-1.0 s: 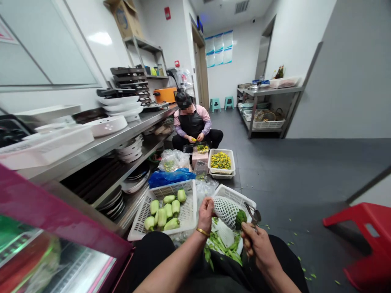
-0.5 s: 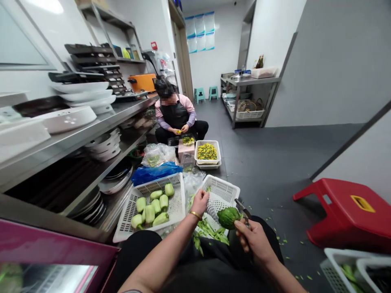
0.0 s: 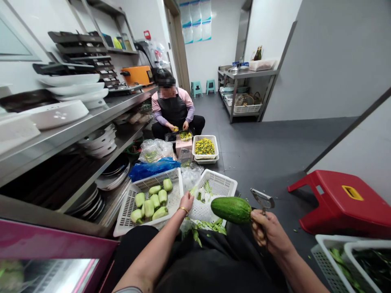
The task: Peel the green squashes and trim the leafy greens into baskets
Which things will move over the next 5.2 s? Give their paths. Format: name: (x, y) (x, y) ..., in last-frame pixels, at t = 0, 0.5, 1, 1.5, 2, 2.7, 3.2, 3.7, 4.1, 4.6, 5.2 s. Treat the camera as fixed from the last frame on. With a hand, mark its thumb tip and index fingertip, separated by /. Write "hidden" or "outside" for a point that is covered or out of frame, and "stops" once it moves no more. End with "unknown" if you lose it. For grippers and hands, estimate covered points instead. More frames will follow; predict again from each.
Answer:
green squash: (232, 209) (217, 207) (188, 199) (180, 190) (188, 194) (180, 192) (185, 195) (178, 186) (182, 191) (178, 189) (177, 187)
metal vegetable peeler: (263, 205) (234, 196) (203, 193) (198, 183) (203, 174) (212, 194) (193, 184) (199, 218) (191, 177) (203, 214) (197, 216)
left hand: (197, 195)/(193, 197) (215, 220)/(217, 192) (181, 188)/(193, 190) (171, 180)/(184, 182) (170, 186)/(180, 188) (171, 184)/(181, 181) (179, 187)/(188, 186) (169, 179)/(179, 177) (173, 180)/(185, 182) (170, 180)/(180, 179) (167, 179)/(175, 178)
right hand: (249, 210)/(255, 225) (224, 202)/(232, 212) (202, 197)/(203, 202) (194, 190)/(195, 189) (195, 192)/(193, 180) (206, 202)/(208, 192) (195, 190)/(199, 196) (203, 223)/(204, 227) (192, 183)/(197, 188) (206, 218)/(209, 223) (199, 220)/(202, 224)

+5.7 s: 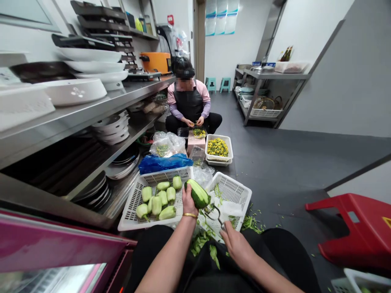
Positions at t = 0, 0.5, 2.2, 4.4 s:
metal vegetable peeler: (217, 217) (218, 226) (220, 191) (215, 225)
right hand: (222, 229)/(223, 232) (223, 237)/(223, 237) (224, 199)/(228, 207) (219, 236)/(221, 242)

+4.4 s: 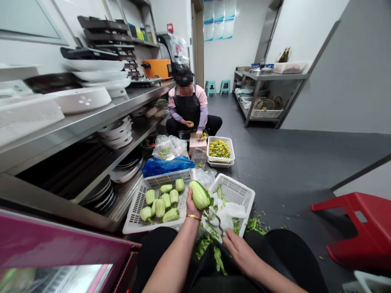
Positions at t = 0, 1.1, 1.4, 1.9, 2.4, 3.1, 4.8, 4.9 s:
metal vegetable peeler: (218, 225) (220, 198) (227, 234) (215, 194) (227, 203) (225, 215) (213, 213) (218, 221)
left hand: (190, 186)/(199, 187) (202, 189)/(203, 186) (193, 185)/(192, 182) (199, 188)/(196, 182) (194, 187)/(205, 187) (193, 186)/(197, 185) (191, 187)/(193, 185) unknown
right hand: (222, 236)/(224, 242) (224, 206)/(226, 211) (232, 244)/(233, 248) (218, 205)/(219, 208) (232, 213)/(235, 220) (230, 226)/(232, 232) (219, 226)/(217, 221) (224, 233)/(222, 228)

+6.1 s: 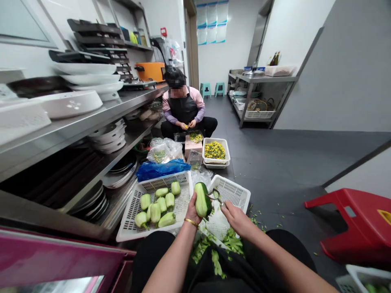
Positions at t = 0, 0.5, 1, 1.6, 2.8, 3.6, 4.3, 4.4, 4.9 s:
green squash: (203, 200) (198, 196) (194, 197) (198, 197) (192, 197) (194, 195) (200, 199) stops
metal vegetable peeler: (218, 198) (224, 228) (217, 229) (221, 215) (215, 231) (222, 232) (206, 188) (209, 196) (221, 207)
left hand: (196, 191)/(204, 192) (192, 189)/(197, 190) (190, 189)/(191, 188) (191, 190)/(198, 190) (187, 188)/(188, 188) (187, 189)/(192, 185) (193, 193)/(192, 185) stops
right hand: (222, 205)/(224, 211) (231, 238)/(233, 245) (222, 237)/(223, 241) (226, 223)/(228, 229) (220, 237)/(221, 242) (227, 240)/(229, 247) (209, 197)/(210, 199) (211, 205)/(211, 207) (226, 217)/(227, 221)

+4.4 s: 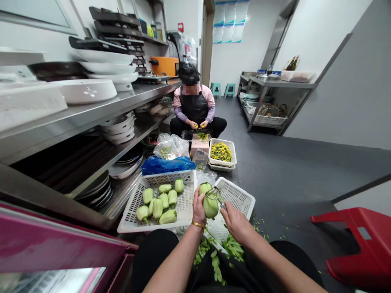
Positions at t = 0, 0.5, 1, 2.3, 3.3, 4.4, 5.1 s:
metal vegetable peeler: (219, 199) (231, 211) (217, 196) (224, 210) (229, 218) (229, 199) (234, 219)
left hand: (202, 193)/(201, 185) (201, 193)/(201, 187) (206, 193)/(208, 190) (209, 195)/(208, 189) (203, 192)/(204, 192) (209, 202)/(211, 190) (204, 194)/(206, 189)
right hand: (221, 208)/(221, 211) (237, 224)/(237, 228) (222, 204)/(222, 207) (230, 222)/(232, 227) (235, 228)/(236, 233) (234, 209)/(235, 215) (240, 231)/(241, 238)

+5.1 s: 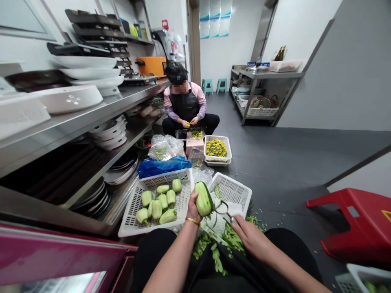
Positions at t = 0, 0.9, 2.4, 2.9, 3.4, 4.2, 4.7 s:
metal vegetable peeler: (226, 212) (213, 198) (218, 228) (214, 198) (216, 206) (219, 197) (223, 244)
right hand: (232, 224)/(234, 230) (216, 208)/(216, 211) (223, 234)/(222, 238) (217, 210)/(217, 212) (222, 218)/(221, 221) (224, 206)/(226, 212) (232, 253)/(232, 256)

